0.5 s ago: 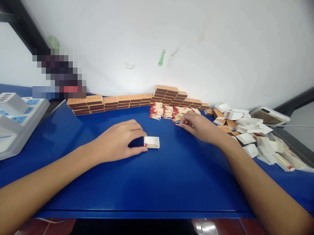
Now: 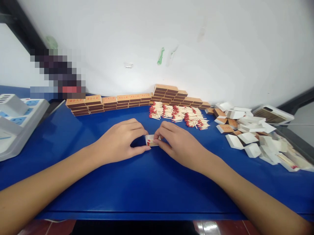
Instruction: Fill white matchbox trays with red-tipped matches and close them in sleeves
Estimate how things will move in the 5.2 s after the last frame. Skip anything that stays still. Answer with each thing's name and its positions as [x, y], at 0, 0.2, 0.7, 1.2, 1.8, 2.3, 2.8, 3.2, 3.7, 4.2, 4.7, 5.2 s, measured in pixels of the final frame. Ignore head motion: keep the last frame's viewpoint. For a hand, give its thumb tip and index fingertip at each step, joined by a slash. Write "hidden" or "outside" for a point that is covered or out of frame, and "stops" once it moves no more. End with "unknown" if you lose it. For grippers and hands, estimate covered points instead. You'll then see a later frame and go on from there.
red-tipped match: hidden hidden hidden [175, 122] [171, 124] [152, 140] hidden hidden hidden hidden hidden hidden
red-tipped match: hidden hidden hidden hidden hidden hidden [177, 120] [176, 122] [176, 124] [175, 124] [170, 125] [152, 140]
right hand: [157, 139]/[156, 142] [155, 140]/[155, 143] [181, 121]/[180, 123] [176, 120]/[177, 123] [172, 123]/[174, 127] [156, 139]/[155, 141] [179, 120]/[177, 122] [178, 122]/[182, 125] [177, 124]/[182, 127] [178, 124]/[179, 126] [174, 124]/[175, 127] [156, 138]/[157, 141]

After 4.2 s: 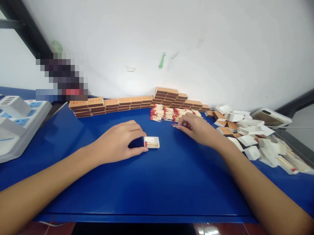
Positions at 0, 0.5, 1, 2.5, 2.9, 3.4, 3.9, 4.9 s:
red-tipped match: [176, 126] [171, 127] [153, 142] hidden hidden hidden hidden hidden
red-tipped match: hidden hidden [179, 126] [177, 124] [177, 124] [176, 125] [175, 125] [160, 132]
right hand: [178, 126]/[180, 128] [174, 126]/[176, 130] [158, 140]/[158, 143] [179, 123]/[179, 124] [179, 123]/[177, 124] [180, 123]/[179, 126] [176, 125]/[177, 126] [164, 132]/[165, 134]

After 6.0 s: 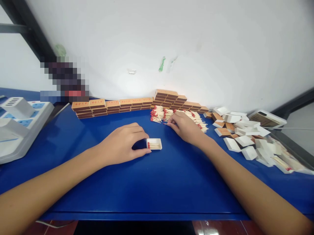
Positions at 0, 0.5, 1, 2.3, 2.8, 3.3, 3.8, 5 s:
red-tipped match: [167, 124] [168, 122] [153, 141] hidden hidden hidden hidden hidden
right hand: [170, 123]/[171, 126] [170, 121]/[170, 124] [157, 136]/[157, 141] [180, 122]/[182, 126] [179, 122]/[181, 127] [179, 122]/[181, 126] [177, 123]/[179, 126] [180, 122]/[180, 124]

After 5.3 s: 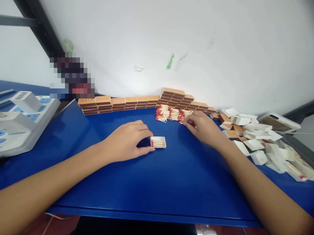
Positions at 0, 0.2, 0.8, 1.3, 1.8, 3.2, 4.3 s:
red-tipped match: [183, 123] [183, 123] [182, 124] [181, 125] [159, 140] hidden hidden
red-tipped match: hidden hidden hidden hidden hidden [183, 122] [168, 132]
right hand: [184, 122]/[186, 127] [184, 123]/[186, 126] [183, 123]/[185, 126] [183, 123]/[184, 126] [162, 138]/[162, 142] [184, 122]/[183, 124] [171, 130]/[171, 133]

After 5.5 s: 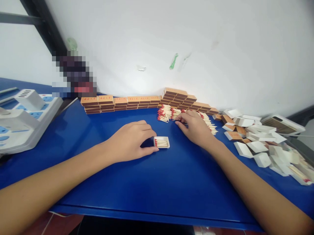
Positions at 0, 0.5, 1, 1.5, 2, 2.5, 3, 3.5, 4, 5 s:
red-tipped match: hidden [175, 122] [172, 124] [159, 138] [158, 140] hidden hidden hidden hidden hidden
right hand: [177, 122]/[176, 123] [177, 121]/[177, 124] [175, 124]/[177, 126] [164, 137]/[165, 140] [160, 139]/[162, 143] [178, 122]/[177, 123] [175, 120]/[173, 123] [186, 123]/[186, 127] [187, 126]/[190, 129] [187, 128]/[193, 132]

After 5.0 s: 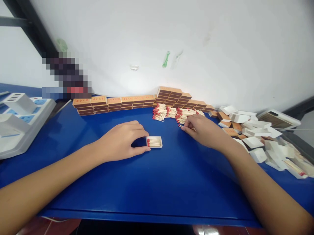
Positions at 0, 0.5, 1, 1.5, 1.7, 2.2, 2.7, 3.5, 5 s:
red-tipped match: [182, 127] [176, 128] [154, 139] hidden hidden hidden hidden hidden hidden
red-tipped match: hidden hidden hidden [183, 123] [181, 125] [181, 125] [181, 125] [156, 140] hidden
right hand: [182, 127]/[188, 131] [177, 128]/[180, 132] [157, 139]/[159, 141] [184, 123]/[187, 127] [184, 125]/[186, 128] [183, 125]/[187, 129] [185, 125]/[188, 127] [163, 140]/[164, 143] [187, 122]/[187, 126]

